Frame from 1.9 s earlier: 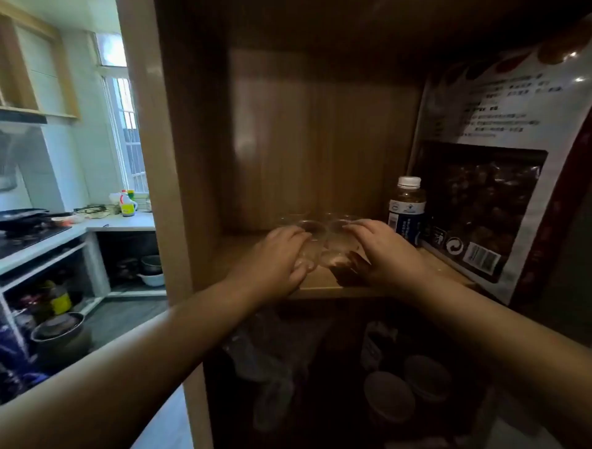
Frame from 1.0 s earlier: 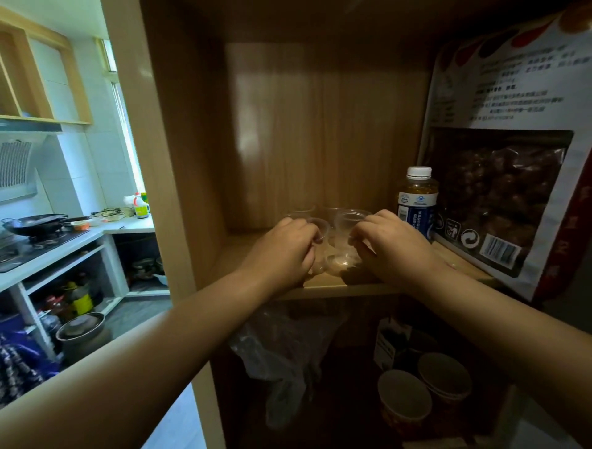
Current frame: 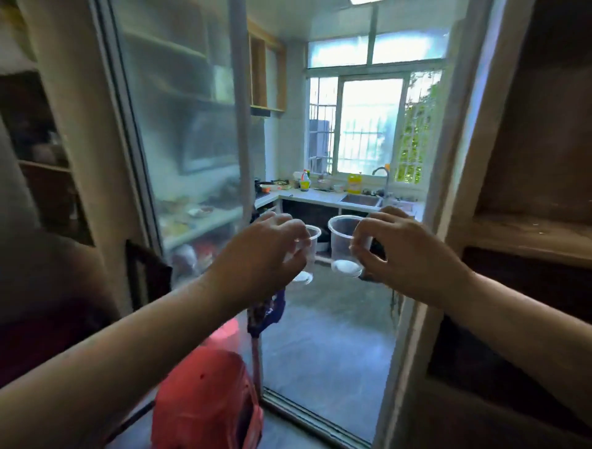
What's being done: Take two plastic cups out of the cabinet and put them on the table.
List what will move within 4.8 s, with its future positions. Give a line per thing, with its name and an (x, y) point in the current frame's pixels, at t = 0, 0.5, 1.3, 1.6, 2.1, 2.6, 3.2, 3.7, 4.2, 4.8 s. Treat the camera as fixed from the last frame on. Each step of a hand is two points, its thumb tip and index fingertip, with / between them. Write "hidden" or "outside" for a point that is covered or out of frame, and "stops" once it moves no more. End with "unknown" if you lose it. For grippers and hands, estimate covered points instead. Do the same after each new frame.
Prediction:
clear plastic cup: (303, 255) outside outside outside outside outside outside outside outside outside
clear plastic cup: (348, 245) outside outside outside outside outside outside outside stops
left hand: (309, 248)/(307, 245) outside outside outside outside outside outside outside outside outside
right hand: (352, 245)/(359, 249) (1, 309)/(1, 308) outside outside outside outside outside outside outside outside

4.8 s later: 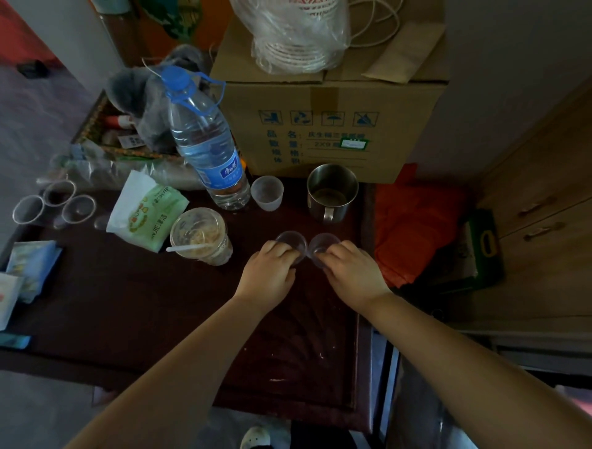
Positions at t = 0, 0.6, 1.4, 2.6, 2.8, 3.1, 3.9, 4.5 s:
left hand: (292, 269)/(298, 251) (269, 315)/(282, 271) unknown
right hand: (329, 272)/(322, 259) (321, 313)/(335, 277) unknown

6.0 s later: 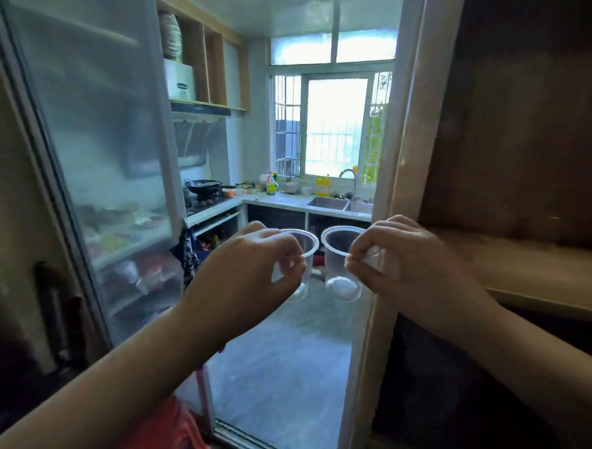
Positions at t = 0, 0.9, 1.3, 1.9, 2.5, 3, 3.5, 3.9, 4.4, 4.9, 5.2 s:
clear plastic cup: (294, 265) outside outside outside outside outside outside outside outside hidden hidden
clear plastic cup: (345, 263) outside outside outside outside outside outside outside outside hidden hidden
left hand: (306, 262)/(297, 269) outside outside outside outside outside outside outside outside outside outside
right hand: (345, 262)/(352, 263) outside outside outside outside outside outside outside outside outside outside

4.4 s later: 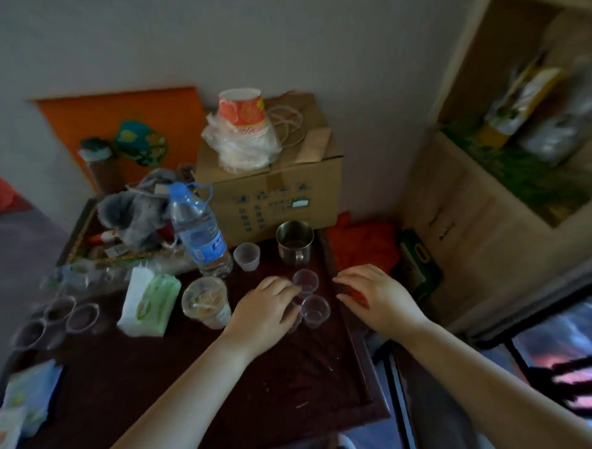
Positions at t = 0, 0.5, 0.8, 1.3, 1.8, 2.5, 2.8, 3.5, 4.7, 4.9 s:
left hand: (301, 304)/(304, 283) outside unknown
right hand: (338, 294)/(334, 276) outside unknown

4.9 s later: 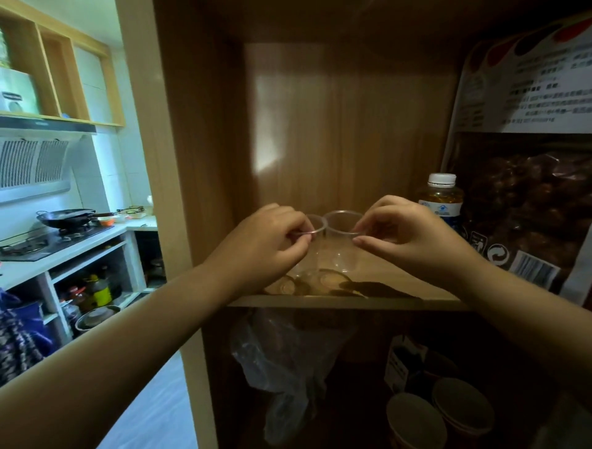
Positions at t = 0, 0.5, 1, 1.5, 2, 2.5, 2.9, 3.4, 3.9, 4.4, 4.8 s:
clear plastic cup: (306, 246) (91, 283) hidden hidden hidden hidden hidden hidden hidden hidden hidden
clear plastic cup: (344, 243) (168, 265) outside hidden hidden hidden hidden hidden hidden hidden hidden
left hand: (312, 233)/(315, 238) (81, 269)/(100, 279) unknown
right hand: (353, 239)/(351, 232) (169, 264)/(178, 259) outside unknown

